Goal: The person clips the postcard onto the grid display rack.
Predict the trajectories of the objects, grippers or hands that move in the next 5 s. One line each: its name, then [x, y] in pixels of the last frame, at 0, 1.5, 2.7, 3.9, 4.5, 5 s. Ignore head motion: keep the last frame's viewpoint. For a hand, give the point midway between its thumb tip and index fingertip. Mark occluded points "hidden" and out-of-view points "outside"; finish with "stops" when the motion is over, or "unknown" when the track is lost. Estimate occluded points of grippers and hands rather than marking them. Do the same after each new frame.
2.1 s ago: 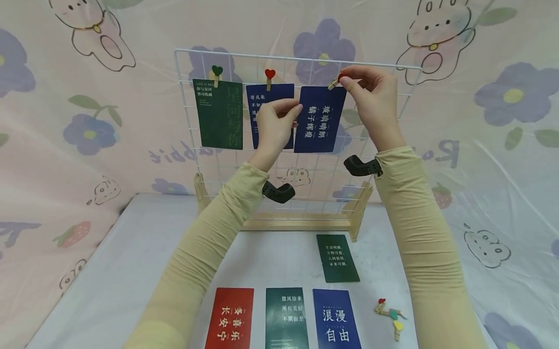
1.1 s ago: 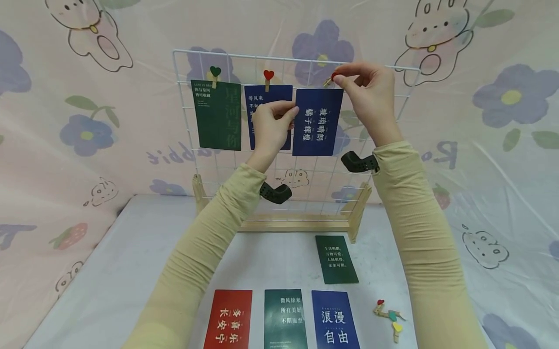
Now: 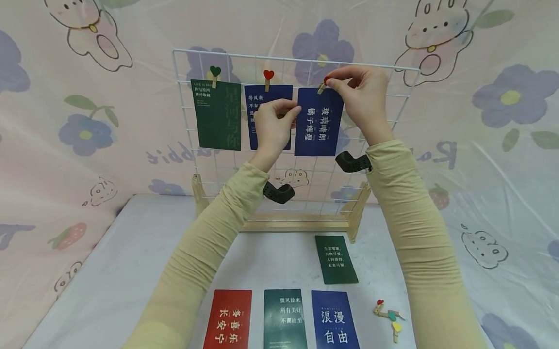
left hand: [302, 104] [301, 105] [296, 131] [307, 237] [313, 251] [318, 245]
right hand: [329, 74] [338, 80] [342, 128] [360, 214] [386, 263] [397, 280]

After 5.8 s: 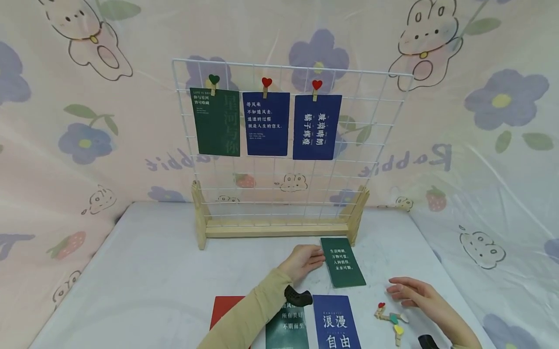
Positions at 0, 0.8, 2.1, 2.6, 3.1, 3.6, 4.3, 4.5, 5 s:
green postcard with four lines of white text: [342, 262] [344, 261] [343, 262] [339, 262] [340, 258] [348, 256] [338, 245] [336, 245] [329, 240]
wooden clip with red heart: [380, 308] [380, 308] [380, 308] [380, 308] [379, 309] [378, 310] [379, 305] [378, 303] [378, 296]
left hand: [324, 251] [329, 251] [328, 251] [324, 250] [326, 246] [333, 243] [323, 234] [320, 232] [313, 228]
right hand: [397, 286] [393, 294] [387, 299] [387, 301] [383, 304] [382, 305] [382, 302] [382, 300] [383, 296]

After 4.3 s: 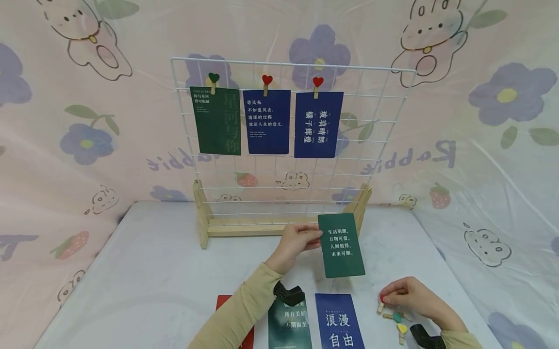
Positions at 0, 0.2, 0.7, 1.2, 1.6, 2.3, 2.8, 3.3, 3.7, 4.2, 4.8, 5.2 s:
green postcard with four lines of white text: [341, 244] [338, 244] [332, 239] [326, 232] [327, 230] [328, 226] [330, 221] [335, 213] [340, 202] [347, 189] [356, 169] [360, 155]
wooden clip with red heart: [382, 303] [381, 302] [381, 295] [379, 279] [377, 264] [377, 248] [378, 233] [371, 215] [368, 207] [372, 198] [379, 184] [381, 170]
left hand: [325, 232] [322, 231] [315, 227] [312, 221] [313, 218] [313, 214] [315, 209] [321, 201] [325, 190] [333, 176] [341, 155] [345, 142]
right hand: [385, 301] [386, 299] [386, 294] [383, 277] [381, 260] [381, 247] [383, 230] [375, 212] [374, 204] [379, 196] [386, 180] [389, 167]

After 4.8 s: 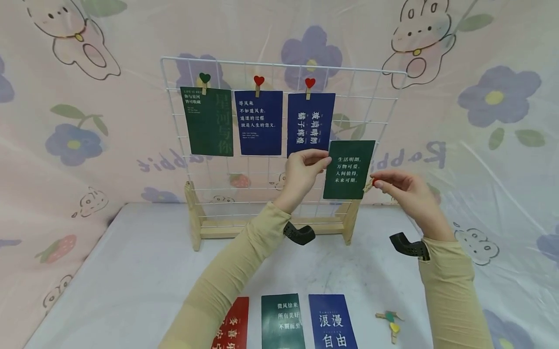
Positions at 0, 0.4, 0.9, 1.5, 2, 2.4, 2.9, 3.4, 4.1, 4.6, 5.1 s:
green postcard with four lines of white text: [348, 170] [352, 155] [355, 137] [353, 131] stops
wooden clip with red heart: [371, 184] [373, 171] [380, 140] [382, 111] [378, 94] [371, 90] [367, 92] [363, 93] stops
left hand: [333, 156] [338, 143] [341, 122] [340, 115] [339, 113] [339, 113] [341, 112] [341, 111] [341, 113] [338, 120] [322, 139]
right hand: [378, 180] [381, 167] [389, 135] [392, 104] [389, 85] [381, 80] [374, 81] [370, 82] [380, 82] [383, 113] [377, 136]

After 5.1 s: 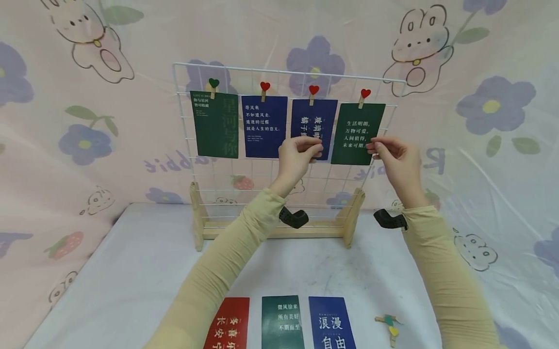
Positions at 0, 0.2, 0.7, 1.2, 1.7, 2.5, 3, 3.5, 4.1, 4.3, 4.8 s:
left hand: [325, 143] [313, 156] [280, 186] [252, 209] [236, 229] [220, 262] [213, 273] [211, 283] [214, 297] [214, 301] [216, 304]
right hand: [378, 141] [375, 150] [365, 177] [361, 202] [362, 226] [371, 261] [377, 272] [380, 281] [379, 286] stops

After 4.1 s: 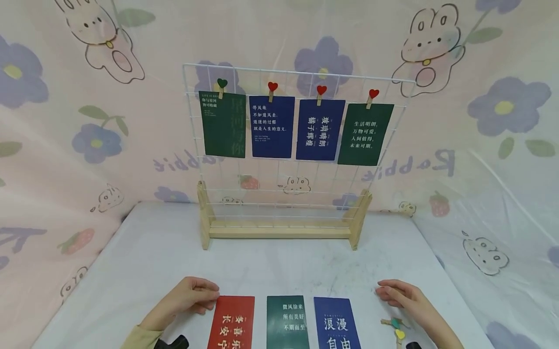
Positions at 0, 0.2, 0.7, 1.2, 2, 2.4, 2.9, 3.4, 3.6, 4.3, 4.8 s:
red postcard with white text: [231, 326] [231, 326] [231, 327] [231, 328] [231, 328] [231, 323] [229, 315] [231, 313] [231, 312] [231, 313] [234, 305]
wooden clip with white heart: [403, 324] [403, 324] [403, 324] [403, 324] [403, 324] [403, 324] [403, 324] [403, 324] [403, 321] [399, 319] [391, 297]
left hand: [220, 295] [220, 299] [221, 302] [222, 302] [220, 303] [218, 296] [217, 287] [218, 285] [218, 286] [217, 285] [220, 277]
right hand: [385, 288] [385, 288] [386, 289] [387, 289] [390, 289] [404, 295] [414, 309] [412, 318] [412, 322] [408, 323] [400, 299]

